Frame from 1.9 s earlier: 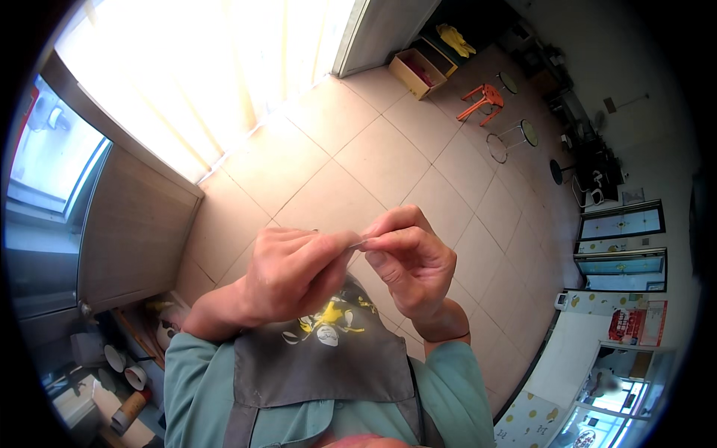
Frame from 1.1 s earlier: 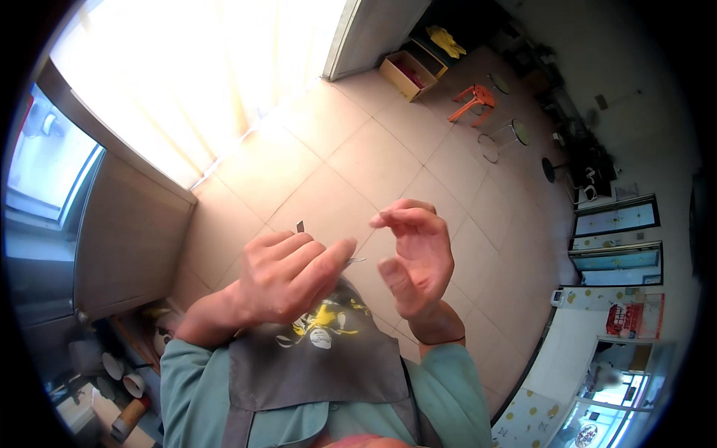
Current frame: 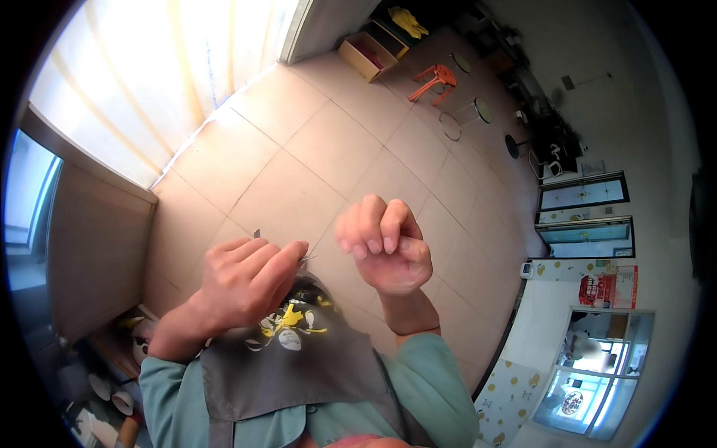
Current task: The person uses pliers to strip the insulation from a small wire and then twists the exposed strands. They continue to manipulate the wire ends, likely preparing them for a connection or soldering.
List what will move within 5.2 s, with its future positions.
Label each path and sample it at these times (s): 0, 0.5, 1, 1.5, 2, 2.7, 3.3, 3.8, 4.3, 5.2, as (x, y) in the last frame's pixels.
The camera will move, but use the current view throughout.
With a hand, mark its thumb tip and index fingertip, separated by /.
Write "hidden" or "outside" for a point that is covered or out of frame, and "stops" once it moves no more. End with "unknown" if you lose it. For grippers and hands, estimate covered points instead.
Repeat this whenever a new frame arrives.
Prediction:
metal nail clipper with fold-out file and key ring: (304, 261) (318, 267) (320, 252) (321, 254) (312, 262) (314, 269) (311, 274) (309, 274) stops
left hand: (287, 259)/(299, 245) (295, 264)/(316, 252) (307, 260)/(319, 248) (306, 262)/(316, 253) (304, 275)/(315, 273) (308, 284)/(319, 282) stops
right hand: (402, 240)/(395, 249) (407, 247)/(394, 237) (348, 246)/(365, 220) (337, 249)/(352, 224) (332, 258)/(344, 222) (329, 262)/(337, 241) (327, 270)/(338, 251) (323, 271)/(340, 254) (320, 272)/(341, 257) (319, 284)/(343, 267)

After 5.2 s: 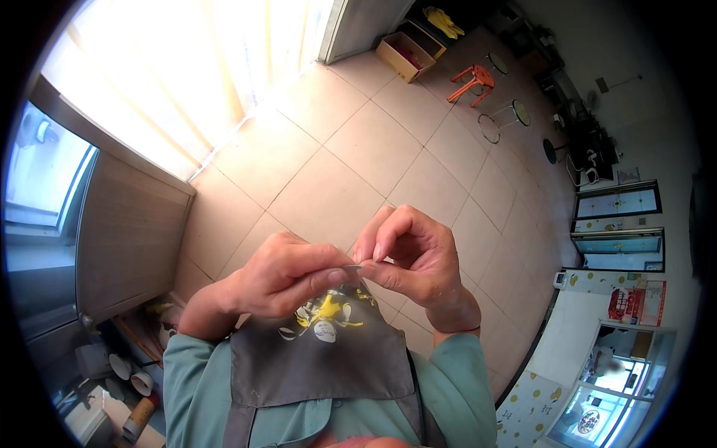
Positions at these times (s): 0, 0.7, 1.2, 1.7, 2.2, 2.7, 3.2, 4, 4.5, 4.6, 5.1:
metal nail clipper with fold-out file and key ring: (348, 267) (339, 244) (330, 242) (340, 249) (329, 234) (323, 224) (317, 210) (307, 212) (325, 233) stops
left hand: (344, 277)/(350, 277) (336, 253)/(342, 253) (324, 249)/(333, 249) (331, 252)/(340, 250) (331, 258)/(337, 251) (324, 252)/(330, 244) (328, 248)/(325, 243) (329, 260)/(344, 252) (309, 211)/(323, 225) (306, 209)/(320, 223) (303, 204)/(324, 218)
right hand: (361, 272)/(386, 256) (357, 259)/(384, 246) (388, 219)/(395, 208) (455, 172)/(436, 203) (453, 189)/(448, 240) (448, 196)/(442, 239) (437, 209)/(432, 247) (341, 246)/(320, 198) (319, 253)/(306, 219) (320, 252)/(306, 222) (339, 225)/(311, 220)

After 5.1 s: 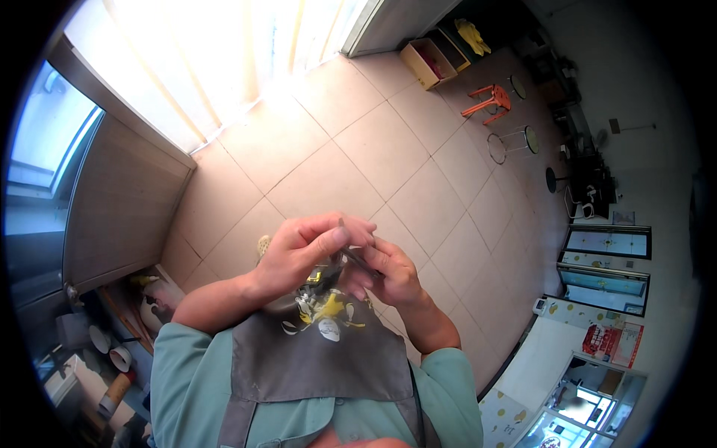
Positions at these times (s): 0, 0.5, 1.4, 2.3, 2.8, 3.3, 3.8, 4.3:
metal nail clipper with fold-out file and key ring: (355, 258) (404, 245) (412, 249) (492, 205) (511, 108) (523, 65) (528, 38) (521, 17)
left hand: (341, 227)/(359, 243) (303, 212)/(319, 219) (375, 266)/(378, 240) (479, 209)/(487, 197) (502, 104)/(504, 101) (509, 46)/(511, 49) (521, 28)/(522, 31) (515, 11)/(515, 13)
right hand: (369, 249)/(338, 237) (417, 254)/(415, 221) (421, 252)/(395, 234) (499, 215)/(501, 209) (527, 111)/(502, 109) (532, 67)/(516, 66) (533, 40)/(525, 38) (524, 18)/(520, 17)

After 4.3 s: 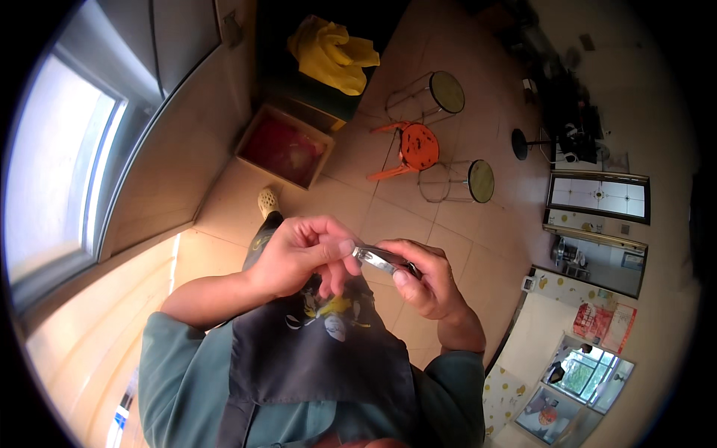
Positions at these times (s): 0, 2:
metal nail clipper with fold-out file and key ring: (384, 260) (360, 145)
left hand: (344, 244)/(350, 252) (325, 138)/(334, 143)
right hand: (393, 274)/(379, 248) (373, 144)/(354, 148)

